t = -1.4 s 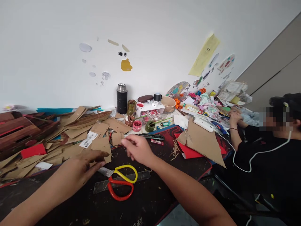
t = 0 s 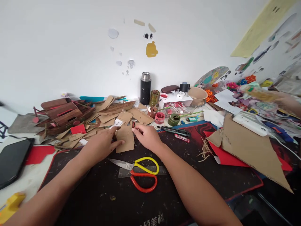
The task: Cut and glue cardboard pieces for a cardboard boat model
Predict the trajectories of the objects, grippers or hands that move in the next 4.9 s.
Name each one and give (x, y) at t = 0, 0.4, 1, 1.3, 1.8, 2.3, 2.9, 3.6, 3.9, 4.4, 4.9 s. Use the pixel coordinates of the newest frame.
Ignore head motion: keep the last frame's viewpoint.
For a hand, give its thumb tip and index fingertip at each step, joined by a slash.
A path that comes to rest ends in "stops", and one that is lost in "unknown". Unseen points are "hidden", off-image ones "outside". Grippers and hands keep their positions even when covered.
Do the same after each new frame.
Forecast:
small rectangular cardboard piece: (125, 139) (125, 138) (107, 115) (103, 116) (90, 113) (82, 112) (87, 113) (101, 115) (84, 105) (92, 112) (102, 115)
scissors with red and yellow handles: (136, 171) (136, 171) (136, 171) (136, 171) (136, 171) (134, 167) (130, 165) (115, 145) (123, 140) (128, 139) (129, 139)
left hand: (123, 140)/(119, 130) (121, 139)/(118, 122) (110, 120)/(105, 122) (103, 116)/(104, 115) (85, 111)/(96, 111) (76, 110)/(90, 111) (79, 111)/(92, 112) (98, 113)/(105, 114) (82, 104)/(90, 105) (88, 107)/(93, 107) (103, 115)/(103, 111)
right hand: (132, 129)/(133, 133) (132, 129)/(132, 134) (128, 130)/(130, 136) (118, 149)/(121, 149) (145, 180)/(141, 170) (144, 181)/(142, 173) (137, 177)/(135, 172) (97, 143)/(103, 138) (113, 139)/(113, 139) (117, 137)/(114, 137) (117, 134)/(117, 138)

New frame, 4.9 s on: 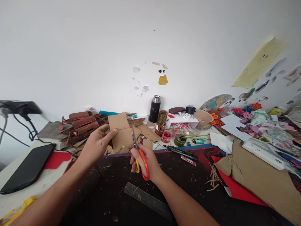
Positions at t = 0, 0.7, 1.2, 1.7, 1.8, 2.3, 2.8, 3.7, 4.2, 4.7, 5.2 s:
small rectangular cardboard piece: (120, 130) (120, 130) (121, 130) (121, 131) (121, 131) (122, 132) (122, 132) (126, 135) (127, 138) (127, 142) (109, 127)
scissors with red and yellow handles: (138, 154) (138, 154) (138, 153) (138, 153) (138, 153) (138, 153) (138, 154) (140, 156) (141, 150) (141, 151) (123, 171)
left hand: (122, 130)/(120, 126) (121, 128)/(120, 126) (123, 128)/(120, 125) (122, 129)/(121, 127) (123, 129)/(122, 126) (124, 131)/(121, 126) (125, 132)/(121, 127) (129, 134)/(125, 133) (129, 135)/(127, 134) (131, 139)/(128, 135) (105, 120)/(111, 124)
right hand: (130, 148)/(127, 152) (128, 150)/(128, 155) (127, 150)/(129, 154) (127, 150)/(133, 156) (127, 151)/(134, 156) (128, 151)/(133, 155) (127, 151)/(133, 157) (129, 150)/(133, 155) (135, 145)/(134, 148) (136, 142)/(135, 148) (109, 183)/(120, 173)

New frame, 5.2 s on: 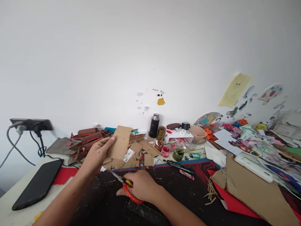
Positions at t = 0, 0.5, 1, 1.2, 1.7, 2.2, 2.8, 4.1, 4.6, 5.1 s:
small rectangular cardboard piece: (119, 143) (116, 141) (126, 166) (129, 164) (139, 155) (142, 157) (140, 159) (135, 166) (133, 154) (135, 157)
scissors with red and yellow handles: (127, 186) (123, 202) (126, 199) stops
left hand: (118, 137)/(120, 139) (115, 138)/(118, 140) (131, 158)/(127, 162) (131, 153)/(129, 156) (131, 149)/(127, 158) (137, 154)/(133, 161) (139, 156)/(128, 169) (138, 174)/(138, 155) (135, 149)/(133, 150) (137, 159)/(135, 150)
right hand: (115, 197)/(124, 188) (119, 203)/(122, 194) (143, 147)/(139, 158) (141, 152)/(141, 161) (151, 151)/(146, 157) (150, 149)/(151, 163) (147, 153)/(146, 165) (143, 153)/(143, 164) (147, 153)/(139, 158) (140, 158)/(135, 159)

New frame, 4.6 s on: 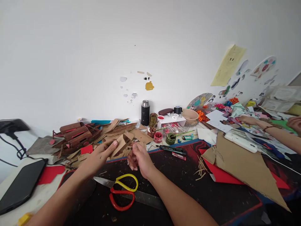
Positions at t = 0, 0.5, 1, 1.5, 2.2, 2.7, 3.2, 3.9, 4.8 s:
small rectangular cardboard piece: (120, 145) (123, 148) (108, 125) (122, 122) (123, 123) (122, 123) (122, 125) (123, 125) (120, 123)
left hand: (119, 140)/(122, 141) (124, 149)/(123, 141) (119, 129)/(111, 123) (126, 128)/(123, 118) (126, 128)/(123, 120) (126, 129)/(122, 121) (127, 130)/(123, 123) (128, 127)/(123, 123) (126, 127)/(120, 123)
right hand: (134, 142)/(128, 148) (127, 148)/(125, 149) (115, 161)/(117, 157) (108, 181)/(110, 171) (102, 196)/(109, 186) (103, 197)/(110, 187) (105, 197)/(111, 188) (105, 197)/(111, 189) (111, 194)/(110, 197)

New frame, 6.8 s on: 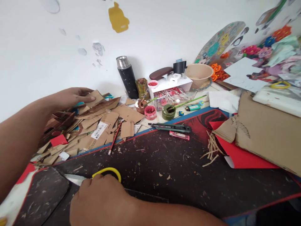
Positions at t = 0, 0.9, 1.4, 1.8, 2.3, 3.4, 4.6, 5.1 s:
small rectangular cardboard piece: hidden (57, 89) (57, 107) (56, 122) (98, 129) (105, 124) (92, 131) (91, 134)
right hand: (77, 205)/(85, 202) (78, 214)/(89, 196) (63, 215)/(77, 201) (55, 159)/(69, 165) (106, 120)/(115, 131) (117, 113)/(126, 123) (97, 131)/(114, 141) (96, 130)/(113, 138)

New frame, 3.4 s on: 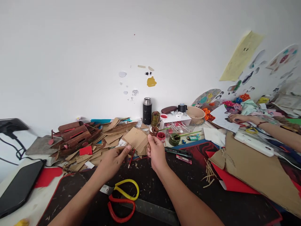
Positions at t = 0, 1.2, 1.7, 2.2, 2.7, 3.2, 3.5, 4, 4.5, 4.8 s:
small rectangular cardboard piece: (137, 140) (129, 143) (129, 145) (131, 145) (129, 144) (127, 144) (127, 145) (124, 151) (130, 147) (130, 146)
left hand: (132, 144)/(128, 157) (126, 140)/(128, 143) (127, 141)/(128, 143) (130, 145)/(129, 150) (130, 146)/(131, 145) (129, 146)/(129, 147) (129, 147)/(129, 147) (122, 147)/(120, 146) (117, 138)/(119, 140) (120, 141)/(121, 142)
right hand: (148, 133)/(148, 142) (135, 143)/(138, 154) (135, 142)/(139, 151) (137, 141)/(140, 151) (133, 145)/(138, 153) (133, 145)/(136, 153) (132, 146)/(138, 155) (144, 136)/(141, 146) stops

